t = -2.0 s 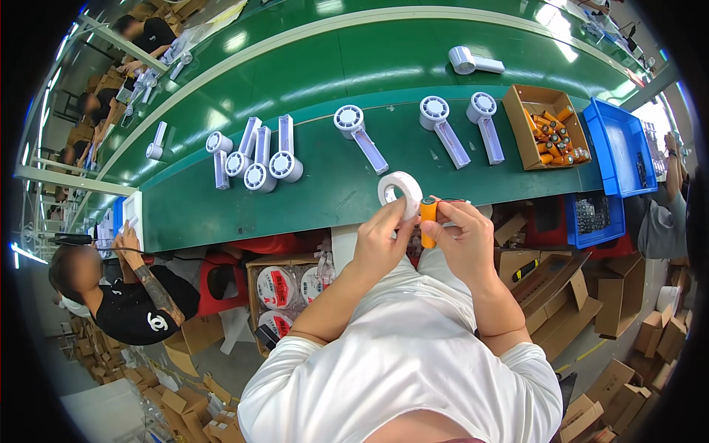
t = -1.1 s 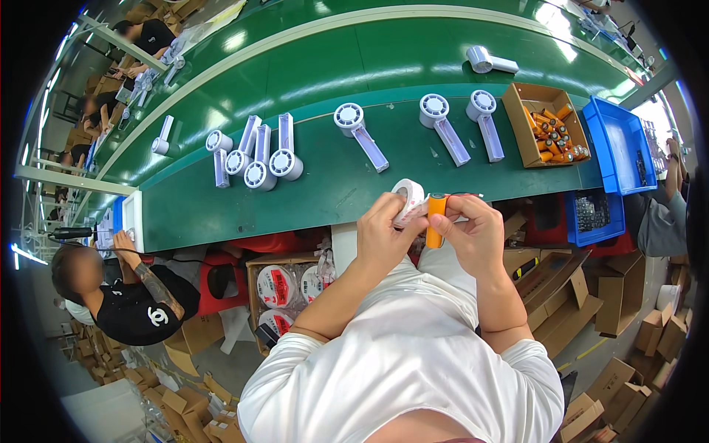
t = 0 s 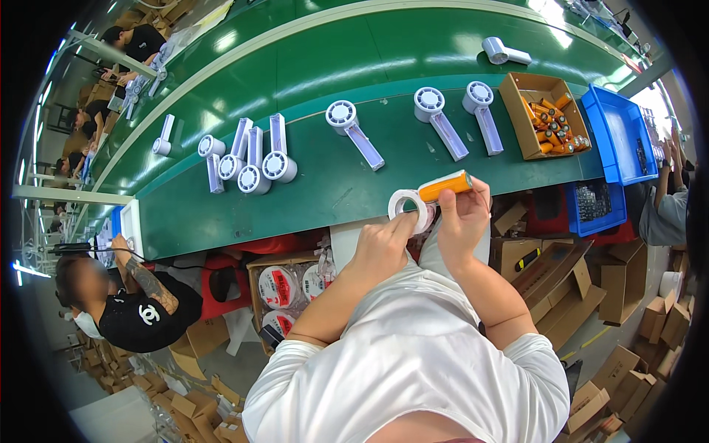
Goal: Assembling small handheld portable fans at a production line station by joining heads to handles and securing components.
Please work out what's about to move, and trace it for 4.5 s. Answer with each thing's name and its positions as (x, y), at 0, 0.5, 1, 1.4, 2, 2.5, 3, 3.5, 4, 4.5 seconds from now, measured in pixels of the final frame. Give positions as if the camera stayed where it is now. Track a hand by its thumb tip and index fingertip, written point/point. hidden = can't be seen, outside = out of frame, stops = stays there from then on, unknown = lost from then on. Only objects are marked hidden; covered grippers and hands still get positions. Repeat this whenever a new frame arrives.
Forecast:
white tape roll: (409, 210) (364, 249) stops
orange battery with wires: (445, 186) (430, 177) (425, 178) (426, 181) (421, 176) (359, 149) (347, 146) (398, 105) (442, 73) (477, 51)
lavender handheld fan: (352, 131) (352, 131) (352, 131) (359, 136) (358, 128) (366, 139) (360, 136) (350, 89) (439, 40) (469, 42)
left hand: (400, 238)/(414, 217) (369, 269)/(367, 253) (379, 246)/(373, 229) (372, 145)/(368, 138) (351, 98)/(355, 102) (370, 107)/(369, 111) (370, 110)/(369, 116) (329, 100)/(321, 92) (354, 107)/(350, 99) (349, 108)/(349, 104)
right hand: (445, 189)/(456, 173) (436, 177)/(437, 155) (427, 177)/(424, 162) (426, 177)/(424, 162) (429, 175)/(429, 159) (386, 151)/(386, 129) (376, 159)/(373, 139) (375, 121)/(369, 96) (446, 69)/(446, 48) (567, 107)/(566, 100)

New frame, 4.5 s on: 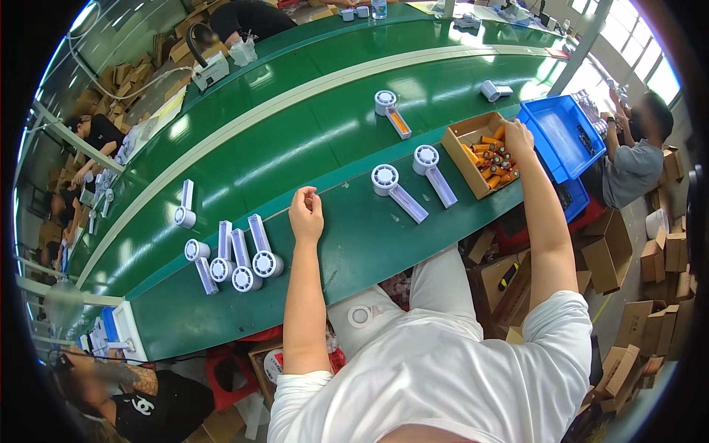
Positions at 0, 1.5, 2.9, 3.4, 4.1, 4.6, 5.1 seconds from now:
white tape roll: (360, 316) (404, 248) (397, 261) (404, 264) (355, 309) (364, 307) (364, 307)
orange battery with wires: hidden (450, 250) (452, 231) (441, 232) (432, 217) (428, 221) (427, 221)
left hand: (316, 195)/(315, 191) (415, 273)/(407, 258) (413, 276)/(400, 274) (400, 293)/(408, 273) (373, 325)/(357, 304) (391, 241)/(392, 232) (398, 205)/(395, 200)
right hand: (506, 132)/(503, 126) (412, 264)/(416, 253) (432, 238)/(434, 224) (425, 242)/(431, 229) (430, 221)/(433, 204) (422, 228)/(419, 210) (423, 223)/(422, 210)

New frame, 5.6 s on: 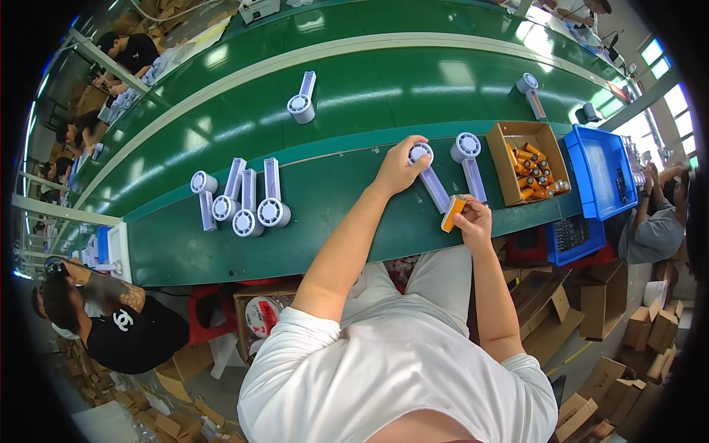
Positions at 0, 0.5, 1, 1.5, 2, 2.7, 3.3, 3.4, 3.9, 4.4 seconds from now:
orange battery with wires: (453, 214) (445, 201) (439, 198) (441, 198) (436, 106) (447, 100) (455, 95) stops
lavender handheld fan: (427, 173) (431, 181) (434, 182) (438, 180) (429, 96) (445, 82) stops
lavender handheld fan: (302, 100) (302, 100) (302, 100) (302, 100) (302, 100) (302, 100) (393, 121) (412, 142) (408, 144) (393, 168)
left hand: (430, 158)/(427, 147) (426, 158)/(428, 149) (427, 162)/(429, 154) (428, 160)/(433, 147) (395, 135)/(386, 120) (397, 140)/(391, 125) (388, 145)/(385, 116) (405, 150)/(412, 126) (388, 146)/(386, 136) (371, 197)/(379, 189)
right hand: (450, 216)/(453, 199) (435, 202)/(439, 179) (428, 202)/(429, 185) (425, 202)/(428, 183) (425, 114)/(424, 98) (387, 99)/(394, 77) (407, 145)/(413, 116) (426, 168)/(431, 140) (517, 185)/(517, 181) (510, 150)/(514, 154)

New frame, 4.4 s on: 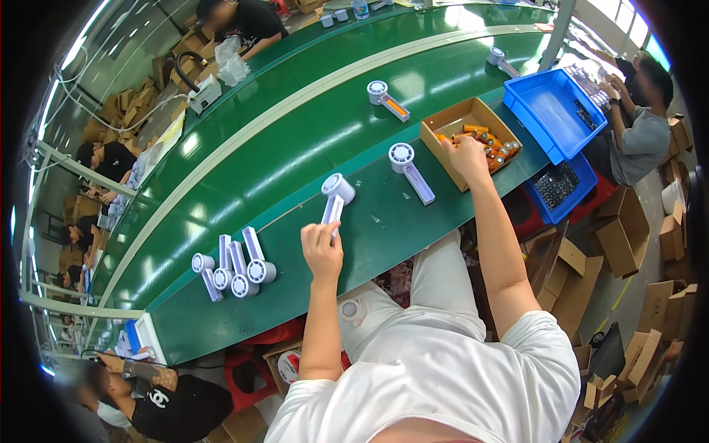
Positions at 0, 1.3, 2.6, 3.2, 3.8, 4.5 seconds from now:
white tape roll: (351, 309) hidden (371, 294) (364, 285) (370, 287) (388, 301)
lavender handheld fan: (335, 203) (342, 217) stops
orange battery with wires: (448, 142) (404, 297) (409, 297) (394, 294) (397, 294) (408, 259)
left hand: (336, 233)/(338, 224) (374, 290)/(376, 283) (385, 304)/(377, 295) (380, 297)/(370, 287) (383, 300)/(374, 288) (400, 318)/(394, 309)
right hand: (449, 140)/(457, 141) (402, 295)/(404, 300) (389, 307)/(396, 301) (392, 293)/(391, 279) (394, 300)/(392, 284) (403, 260)/(404, 246)

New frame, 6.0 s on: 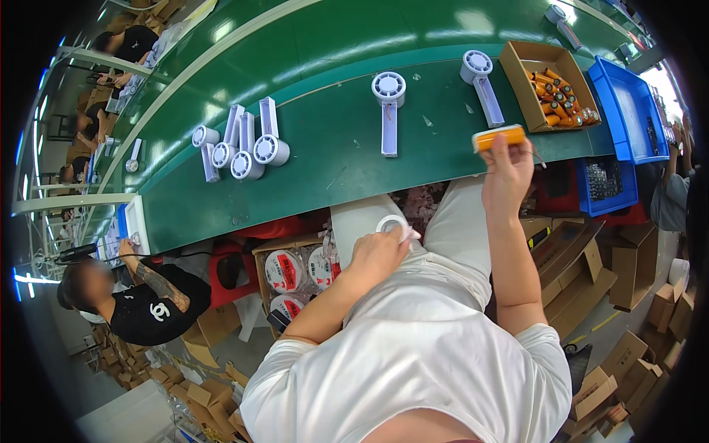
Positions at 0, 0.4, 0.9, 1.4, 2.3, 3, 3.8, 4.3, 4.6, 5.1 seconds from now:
white tape roll: (392, 229) (361, 232) (356, 233) (353, 230) (364, 229) stops
lavender handheld fan: (389, 107) (389, 107) (389, 107) (389, 107) (389, 107) (406, 116) (415, 113) (418, 114) (417, 114) (367, 45)
orange battery with wires: (498, 138) (449, 149) (454, 153) (454, 153) (456, 153) (460, 147) (433, 117) (419, 125) (392, 80) (354, 27)
left hand: (407, 239)/(394, 232) (375, 246)/(360, 228) (362, 243)/(360, 232) (358, 246)/(356, 237) (373, 208)/(373, 197) (404, 120)/(403, 110) (399, 87)/(404, 84) (399, 89)/(405, 86) (396, 90)/(401, 85) (362, 58)/(344, 37)
right hand: (493, 139)/(496, 134) (447, 153)/(452, 131) (452, 157)/(455, 136) (451, 157)/(454, 136) (454, 156)/(457, 135) (465, 148)/(458, 123) (430, 122)/(433, 93) (420, 134)/(413, 112) (420, 133)/(409, 113) (437, 119)/(441, 123)

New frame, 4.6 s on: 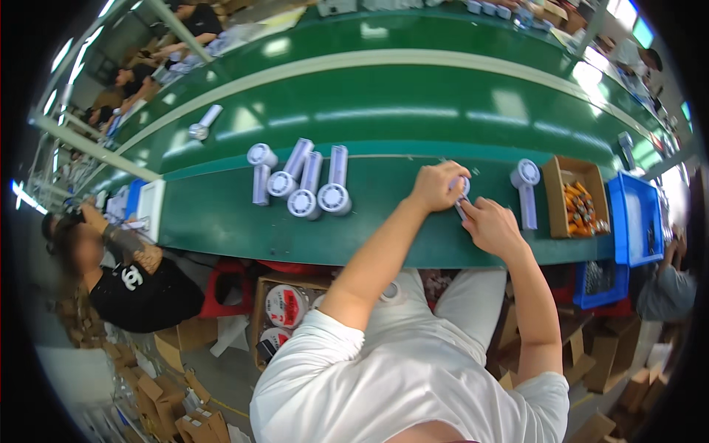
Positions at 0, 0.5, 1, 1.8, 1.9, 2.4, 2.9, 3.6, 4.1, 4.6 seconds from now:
white tape roll: (390, 290) (390, 290) (390, 290) (422, 285) (443, 278) (463, 262) (441, 252) (427, 254) (450, 233) (454, 230)
lavender handheld fan: (460, 198) (429, 118) (431, 96) stops
orange battery with wires: (458, 168) (434, 105) hidden hidden hidden hidden hidden hidden hidden hidden
orange battery with wires: hidden hidden hidden hidden hidden hidden hidden (588, 165) (529, 226) (516, 258)
left hand: (458, 178)/(463, 174) (431, 135)/(424, 111) (469, 315)/(460, 309) (424, 303)/(417, 293) (441, 300)/(433, 288) (473, 283)/(470, 268) (449, 258)/(448, 250) (438, 268)/(436, 253) (461, 250)/(460, 233) (464, 247)/(464, 233)
right hand: (468, 222)/(464, 203) (484, 213)/(485, 216) (486, 212)/(487, 215) (491, 249)/(488, 252) (490, 260)/(482, 260) (471, 285)/(474, 277) (575, 189)/(575, 184) (586, 169)/(588, 164) (536, 225)/(522, 213) (521, 252)/(519, 244)

